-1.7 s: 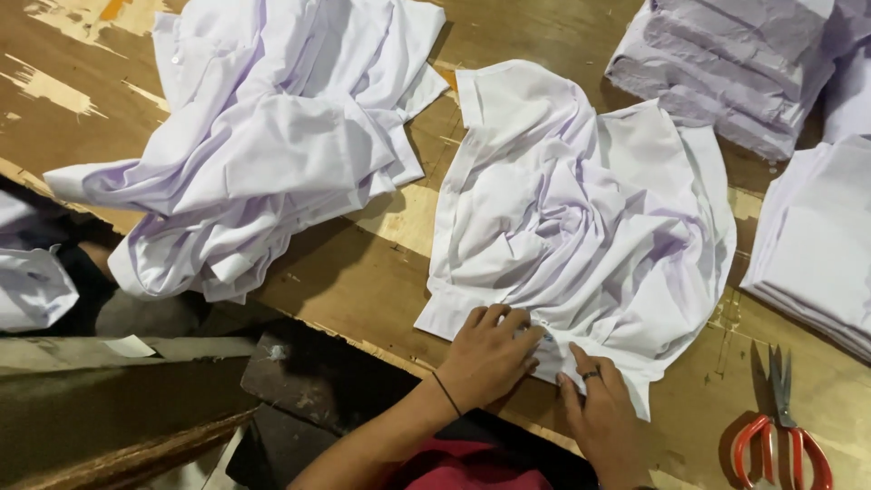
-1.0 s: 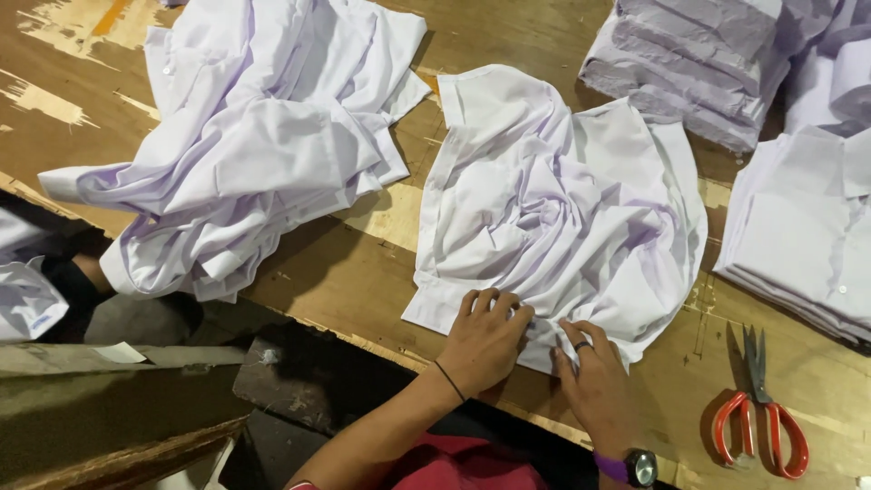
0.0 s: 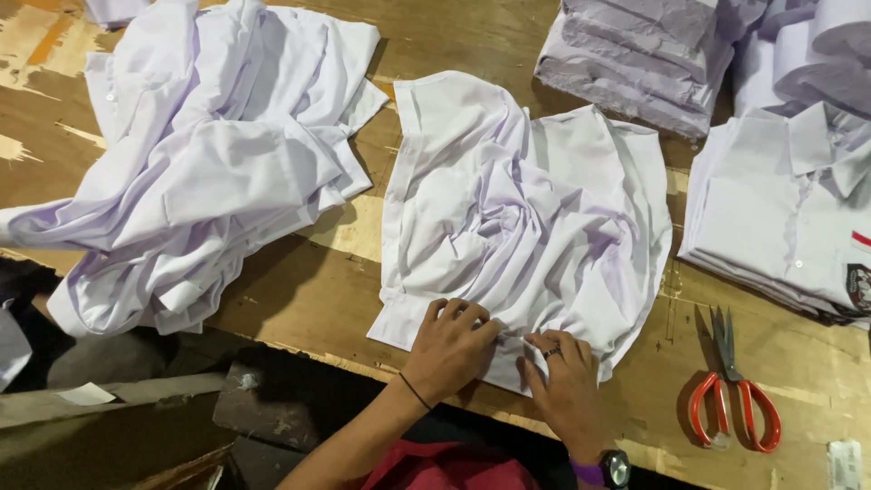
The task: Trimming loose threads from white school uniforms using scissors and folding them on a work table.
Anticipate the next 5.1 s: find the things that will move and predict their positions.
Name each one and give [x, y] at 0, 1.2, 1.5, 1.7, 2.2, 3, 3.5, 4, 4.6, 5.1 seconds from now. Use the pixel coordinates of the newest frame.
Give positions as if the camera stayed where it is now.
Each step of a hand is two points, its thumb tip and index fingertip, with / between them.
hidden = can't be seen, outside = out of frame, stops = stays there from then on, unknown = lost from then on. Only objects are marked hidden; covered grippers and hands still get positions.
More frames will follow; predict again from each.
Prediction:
white uniform shirt with blue collar label: [520, 231] [520, 231] [520, 231] [520, 231] [520, 231] [520, 231] [520, 231] [517, 242] [513, 243] [493, 234]
red-handled scissors: [731, 378] [731, 378] [731, 378] [731, 378] [731, 378] [731, 378] [731, 378] [733, 373] [735, 376] [755, 398]
left hand: [491, 333]/[495, 331] [459, 286]/[468, 258] [453, 233]/[451, 198] [446, 233]/[436, 192] [510, 387]/[529, 354] [428, 314]/[427, 278] [429, 251]/[435, 227] [459, 244]/[469, 224] [457, 228]/[462, 217] [419, 200]/[425, 191]
right hand: [523, 364]/[526, 338] [503, 356]/[503, 338] [509, 358]/[508, 340] [513, 361]/[511, 340] [671, 389]/[679, 373] [585, 413]/[587, 389] [703, 414]/[724, 396] [726, 394]/[752, 386] [730, 407]/[745, 393] [742, 426]/[766, 428]

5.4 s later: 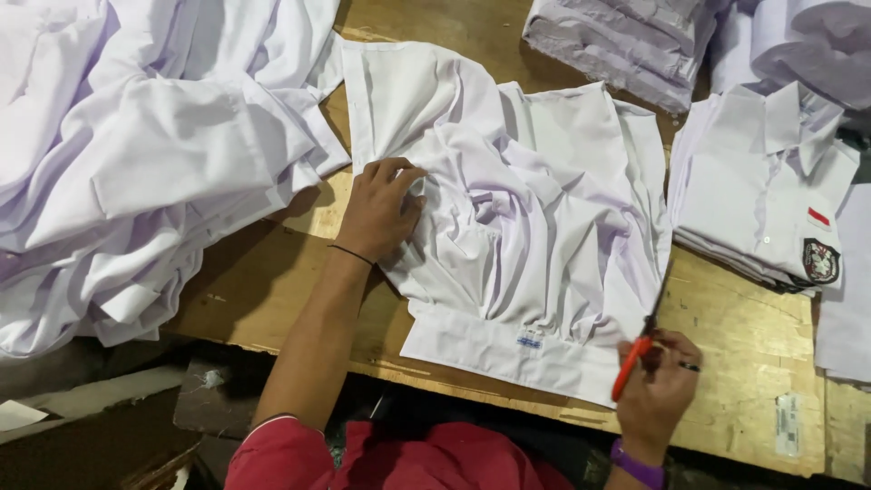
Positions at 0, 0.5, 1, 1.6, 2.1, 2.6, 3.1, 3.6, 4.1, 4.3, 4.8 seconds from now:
white uniform shirt with blue collar label: [512, 225] [510, 222] [513, 224] [524, 227] [525, 228] [528, 213] [506, 242] [491, 245] [479, 235] [477, 230] [480, 216]
red-handled scissors: [645, 333] [553, 346] [604, 371] [645, 393] [607, 349] [626, 304] [626, 349] [581, 340] [598, 315] [605, 307] [618, 281]
left hand: [420, 199]/[424, 174] [418, 199]/[422, 176] [412, 186]/[418, 165] [414, 141]/[412, 98] [457, 104]/[456, 90] [348, 109]/[342, 97] [306, 199]/[278, 184] [376, 221]/[346, 185] [321, 206]/[304, 202] [313, 192]/[294, 195] [300, 166]/[285, 155]
right hand: [629, 343]/[659, 333] [539, 361]/[559, 341] [585, 385]/[601, 348] [654, 387]/[632, 379] [557, 356]/[608, 343] [566, 319]/[628, 305] [566, 360]/[617, 346] [533, 353]/[588, 331] [553, 354]/[601, 308] [560, 354]/[603, 301] [589, 331]/[622, 273]

